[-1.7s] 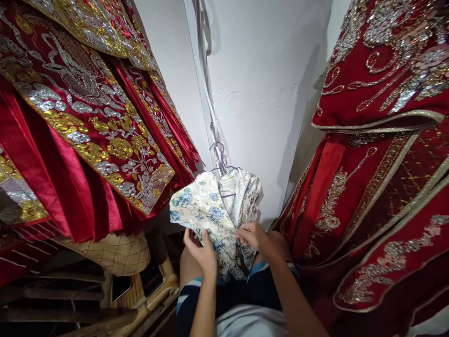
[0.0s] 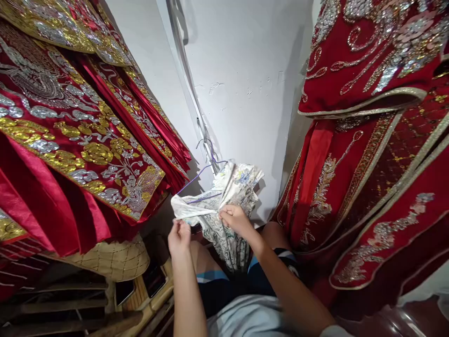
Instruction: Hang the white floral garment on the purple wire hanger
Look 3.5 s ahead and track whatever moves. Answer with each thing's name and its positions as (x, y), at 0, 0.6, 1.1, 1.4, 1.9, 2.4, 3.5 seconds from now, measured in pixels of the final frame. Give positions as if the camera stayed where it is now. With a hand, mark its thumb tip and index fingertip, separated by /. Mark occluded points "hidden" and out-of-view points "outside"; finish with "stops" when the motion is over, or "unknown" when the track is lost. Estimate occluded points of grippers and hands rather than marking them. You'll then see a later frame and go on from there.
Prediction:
white floral garment: (226, 208) (237, 210) (244, 224) (246, 255) (222, 229) (214, 226) (227, 219)
purple wire hanger: (209, 175) (209, 175) (209, 175) (209, 175) (209, 175) (209, 175) (221, 170)
right hand: (221, 214)/(222, 220) (245, 216)/(248, 225) (228, 244)/(228, 240) (239, 235)/(240, 236) (219, 197)/(216, 183) (227, 190)/(230, 195) (257, 178)/(263, 160)

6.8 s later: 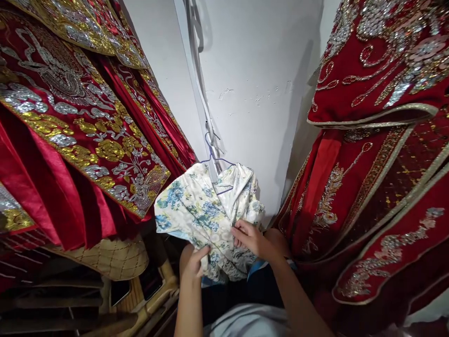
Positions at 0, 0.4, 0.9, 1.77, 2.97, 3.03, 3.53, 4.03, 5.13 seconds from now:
white floral garment: (212, 217) (218, 216) (215, 216) (214, 214) (227, 208) (229, 211) (243, 228) (237, 252) (218, 232)
right hand: (232, 230)/(237, 236) (239, 220)/(249, 234) (236, 220)/(245, 233) (219, 171)/(220, 179) (227, 221)/(227, 231) (229, 224)/(230, 234) (231, 223)/(223, 225) (243, 228)/(246, 230) (227, 188)/(231, 194)

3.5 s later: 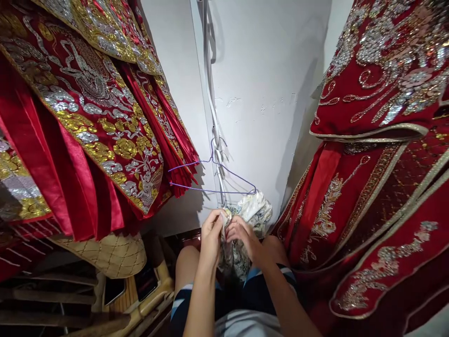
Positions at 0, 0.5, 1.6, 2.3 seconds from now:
white floral garment: (244, 229) (237, 254) (218, 233) (221, 226)
left hand: (223, 214)/(225, 217) (232, 239)/(230, 251) (190, 223)/(182, 238) (202, 181)/(200, 182)
right hand: (233, 224)/(225, 226) (244, 230)/(247, 232) (229, 191)/(233, 196) (232, 196)/(229, 191)

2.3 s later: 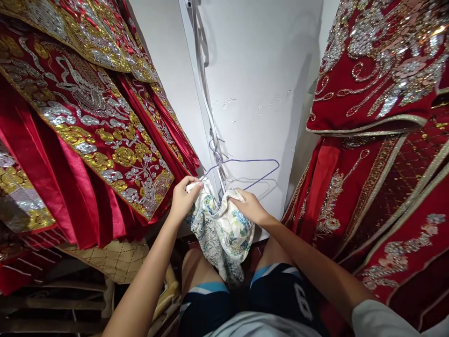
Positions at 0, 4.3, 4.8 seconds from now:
white floral garment: (223, 229) (218, 218) (219, 220)
left hand: (202, 185)/(200, 186) (220, 237)/(221, 235) (212, 236)/(224, 239)
right hand: (233, 198)/(230, 193) (229, 231)/(234, 241) (227, 235)/(233, 247)

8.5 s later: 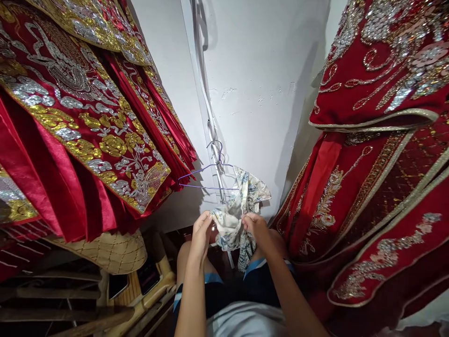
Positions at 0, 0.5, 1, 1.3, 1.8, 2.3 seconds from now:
white floral garment: (240, 212) (242, 227) (242, 265) (249, 256) (239, 242) (228, 239)
left hand: (214, 215)/(217, 222) (225, 217)/(231, 218) unknown
right hand: (241, 216)/(244, 227) (221, 245)/(224, 239) (236, 255)/(241, 244) (252, 243)/(254, 235) (256, 196)/(252, 186) (237, 187)/(237, 192)

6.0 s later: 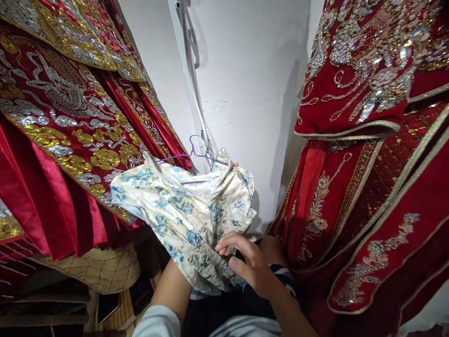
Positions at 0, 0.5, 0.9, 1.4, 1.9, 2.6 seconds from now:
white floral garment: hidden (205, 229) (209, 233) (216, 230) (214, 216) (216, 224)
right hand: (230, 261)/(218, 251) (229, 241)/(224, 248) (235, 233)/(235, 240) (233, 234)/(238, 250) (219, 247)/(217, 254) (217, 190)/(213, 196)

